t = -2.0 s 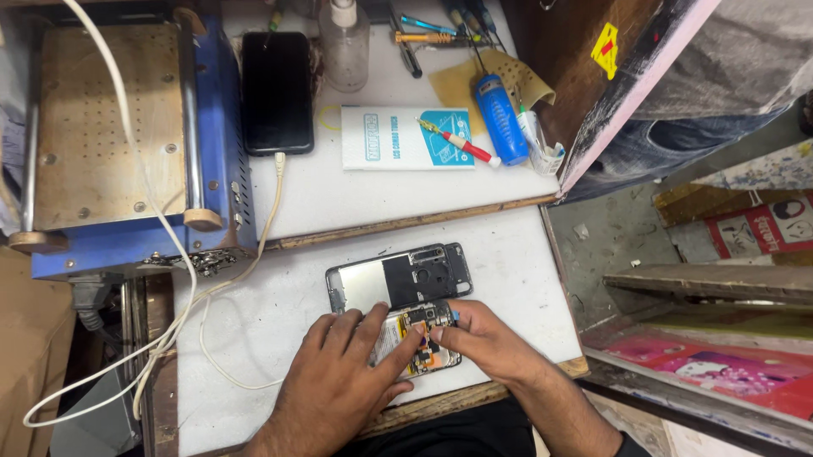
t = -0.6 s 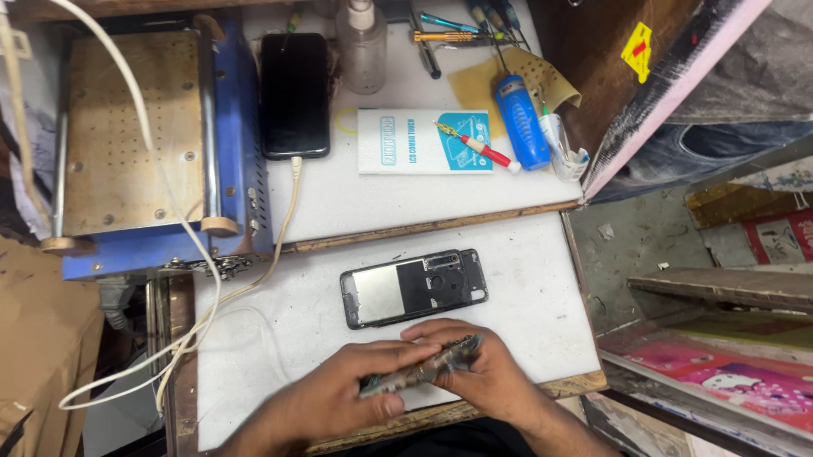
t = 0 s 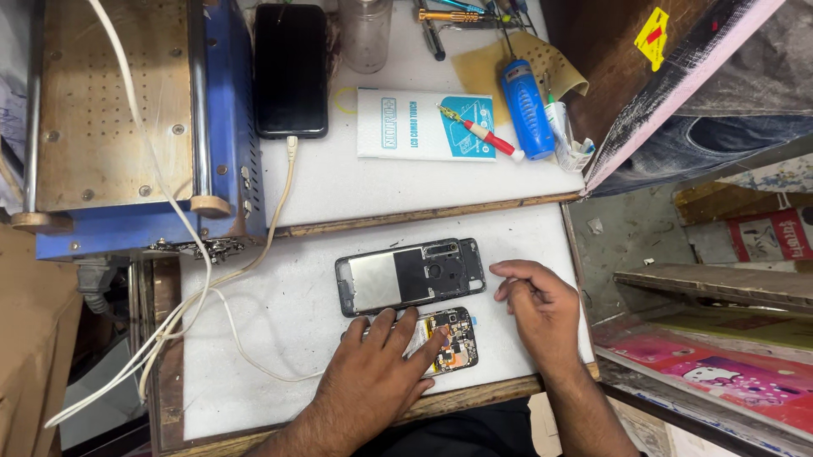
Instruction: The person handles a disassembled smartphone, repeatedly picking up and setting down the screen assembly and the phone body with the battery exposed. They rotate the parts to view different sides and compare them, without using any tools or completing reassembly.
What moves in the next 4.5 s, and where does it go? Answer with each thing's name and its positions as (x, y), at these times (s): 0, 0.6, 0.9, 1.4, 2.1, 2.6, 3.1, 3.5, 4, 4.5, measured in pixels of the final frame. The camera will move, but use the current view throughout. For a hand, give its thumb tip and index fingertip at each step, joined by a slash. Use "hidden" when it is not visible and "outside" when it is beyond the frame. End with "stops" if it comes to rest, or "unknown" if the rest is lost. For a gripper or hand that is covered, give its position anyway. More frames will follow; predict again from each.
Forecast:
phone body with exposed battery: (422, 348) (407, 358) stops
black phone midframe with silver panel: (406, 277) (414, 276) (412, 275) (428, 277) (427, 269) (433, 267) (424, 267) (426, 267) (430, 260) (433, 259)
left hand: (430, 387)/(438, 331) (391, 322)/(403, 258) (388, 316)/(399, 256) (412, 330)/(392, 263) (353, 300)/(360, 274) (358, 301)/(370, 284) (361, 299)/(372, 286) (365, 301)/(376, 284) (364, 301)/(379, 279) (372, 299)/(385, 281)
right hand: (516, 281)/(498, 269) (520, 275)/(510, 261) (502, 276)/(492, 263) (456, 298)/(442, 283) (435, 312)/(428, 279) (429, 318)/(429, 282) (437, 314)/(431, 276) (444, 306)/(437, 269) (437, 312)/(434, 277) (439, 311)/(438, 271)

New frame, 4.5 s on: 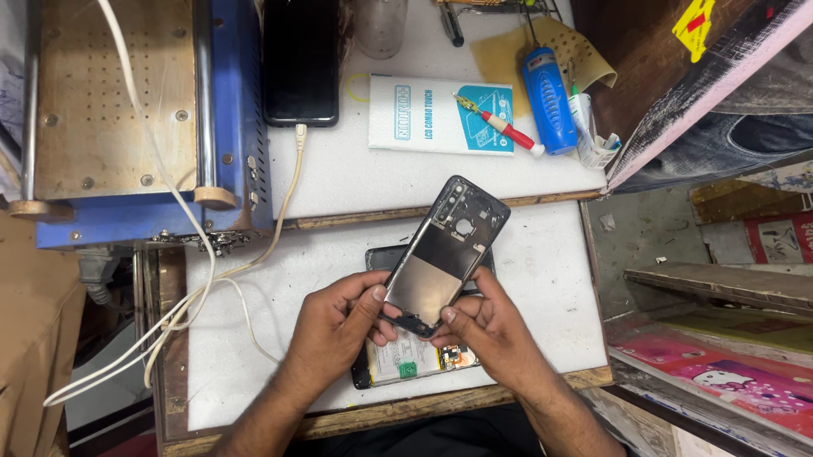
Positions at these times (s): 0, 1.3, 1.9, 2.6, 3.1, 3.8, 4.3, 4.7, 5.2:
black phone midframe with silver panel: (445, 256) (450, 269) (455, 265) (453, 266) (441, 276) (443, 275) (442, 279) (432, 282) (434, 281)
left hand: (380, 295)/(393, 277) (392, 304)/(404, 299) (396, 300)/(410, 295) (399, 294)/(411, 286) (399, 289)/(404, 300) (395, 305)/(413, 280) (396, 282)/(402, 303) (391, 292)/(402, 297) (375, 296)/(384, 260)
right hand: (448, 309)/(448, 268) (455, 319)/(451, 277) (461, 319)/(454, 278) (459, 320)/(453, 281) (455, 328)/(449, 291) (457, 326)/(453, 288) (449, 331)/(444, 288) (444, 335)/(436, 293) (452, 334)/(445, 291)

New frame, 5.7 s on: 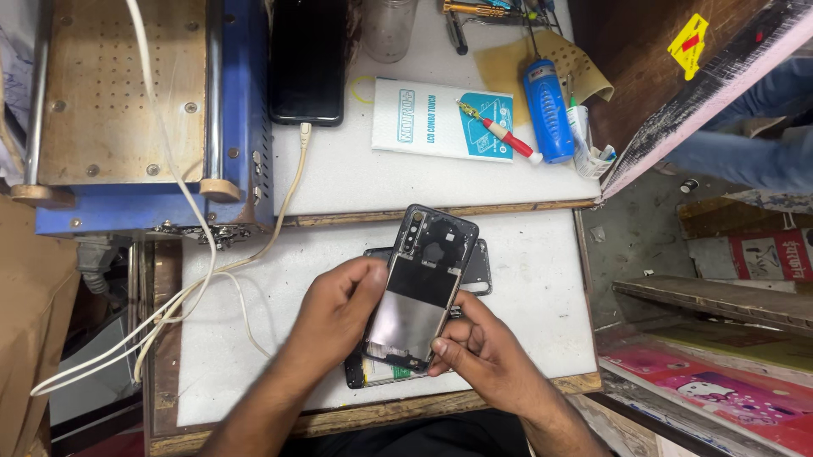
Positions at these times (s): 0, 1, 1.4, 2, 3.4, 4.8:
left hand: (384, 272)/(401, 281) (374, 262)/(385, 284) (388, 305)/(382, 256) (392, 305)/(378, 257) (395, 306)/(381, 255) (403, 314)/(391, 263)
right hand: (437, 341)/(429, 297) (427, 348)/(419, 302) (425, 340)/(416, 293) (436, 321)/(424, 287) (443, 317)/(425, 300) (453, 304)/(441, 317)

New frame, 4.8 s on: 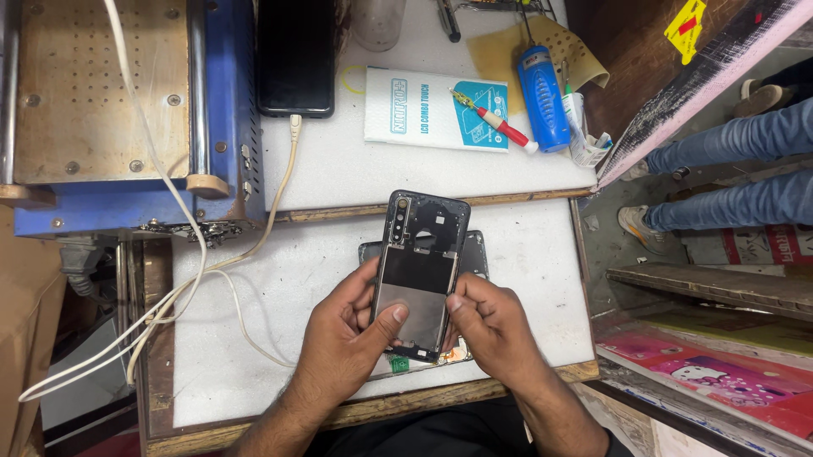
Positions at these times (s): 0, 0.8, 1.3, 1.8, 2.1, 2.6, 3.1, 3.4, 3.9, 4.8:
left hand: (400, 308)/(386, 257) (395, 305)/(381, 256) (395, 307)/(382, 258) (393, 308)/(380, 259) (396, 309)/(382, 261) (398, 314)/(386, 263) (396, 315)/(383, 263) (392, 312)/(377, 260) (403, 324)/(395, 273) (386, 313)/(372, 259)
right hand: (451, 297)/(438, 310) (446, 308)/(433, 304) (445, 314)/(431, 307) (440, 320)/(425, 308) (448, 294)/(427, 303) (454, 291)/(432, 306) (447, 302)/(435, 308) (464, 292)/(434, 300) (446, 297)/(444, 296) (447, 290)/(429, 274)

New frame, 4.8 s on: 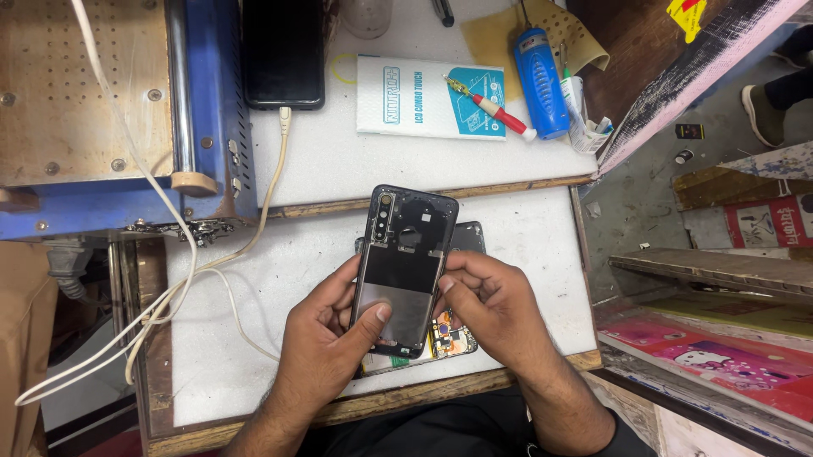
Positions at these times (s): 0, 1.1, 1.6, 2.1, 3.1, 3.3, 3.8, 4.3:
right hand: (445, 283)/(427, 267) (441, 283)/(433, 283) (447, 279)/(434, 289) (437, 297)/(425, 285) (437, 292)/(424, 291) (437, 302)/(427, 295) (436, 295)/(430, 296) (437, 288)/(425, 291)

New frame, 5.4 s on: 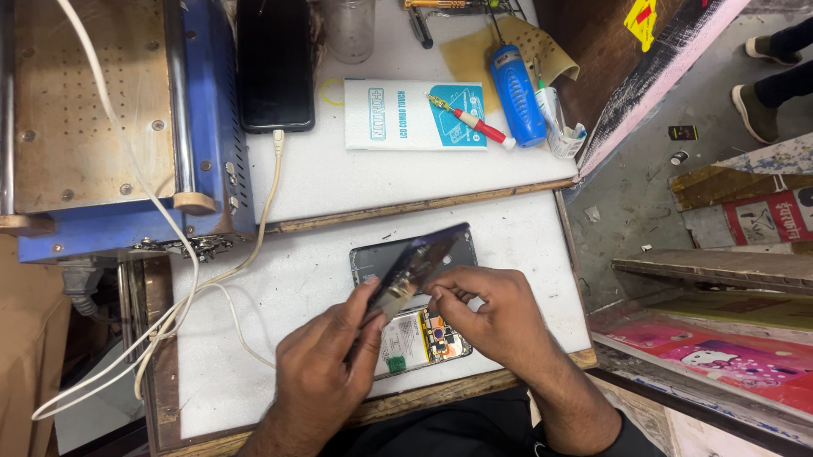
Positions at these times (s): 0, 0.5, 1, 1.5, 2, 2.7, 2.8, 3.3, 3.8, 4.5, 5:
black phone midframe with silver panel: (414, 273) (388, 283) (401, 290) (399, 289) (395, 275) (489, 250) (485, 251) (466, 241) (469, 238) (526, 229) (517, 247)
left hand: (383, 320)/(373, 275) (367, 314)/(361, 269) (378, 325)/(369, 280) (370, 326)/(360, 279) (400, 328)/(382, 291) (356, 285)/(352, 266) (357, 287)/(352, 269) (347, 286)/(351, 270) (348, 280)/(344, 273) (337, 280)/(339, 271) (336, 283)/(335, 274)
right hand: (437, 294)/(433, 289) (464, 270)/(464, 219) (459, 251)/(450, 218) (461, 247)/(448, 217) (402, 341)/(398, 285) (508, 280)/(483, 260) (507, 279)/(483, 257) (510, 268)/(495, 270) (517, 269)/(497, 268) (550, 266)/(530, 240) (534, 279)/(523, 244)

